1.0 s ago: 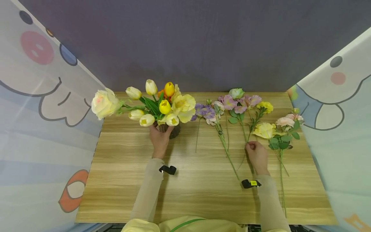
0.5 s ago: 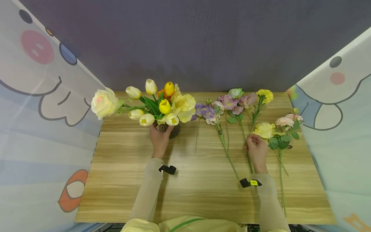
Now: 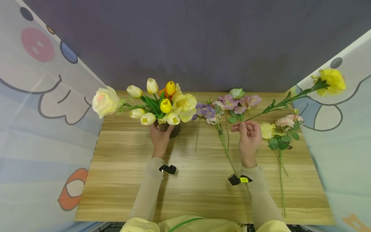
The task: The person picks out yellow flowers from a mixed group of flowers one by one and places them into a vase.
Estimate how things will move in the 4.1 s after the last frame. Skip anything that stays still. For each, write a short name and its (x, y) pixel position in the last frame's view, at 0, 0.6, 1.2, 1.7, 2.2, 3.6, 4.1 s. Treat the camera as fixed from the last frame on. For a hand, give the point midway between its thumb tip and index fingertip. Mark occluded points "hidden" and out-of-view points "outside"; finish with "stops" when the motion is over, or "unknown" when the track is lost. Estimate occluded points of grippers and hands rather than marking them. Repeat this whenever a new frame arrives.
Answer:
yellow carnation: (316, 87) (310, 84) (224, 69) (226, 88) (194, 111) (193, 93) (193, 93)
right hand: (245, 123) (218, 109) (177, 112) (183, 108) (177, 112) (253, 142) (270, 148)

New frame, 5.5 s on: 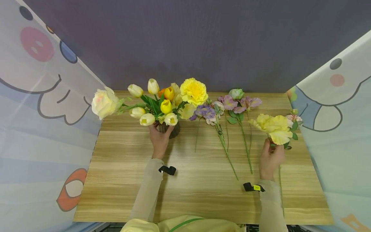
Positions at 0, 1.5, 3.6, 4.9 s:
yellow carnation: (192, 93) (192, 93) (192, 93) (177, 71)
pale yellow iris: (274, 129) (249, 114) (185, 117) (175, 95)
dark glass vase with tulips and rose: (169, 129) (169, 129) (169, 129) (164, 112)
left hand: (162, 120) (162, 120) (162, 121) (159, 104)
right hand: (273, 141) (222, 114) (177, 119) (211, 141)

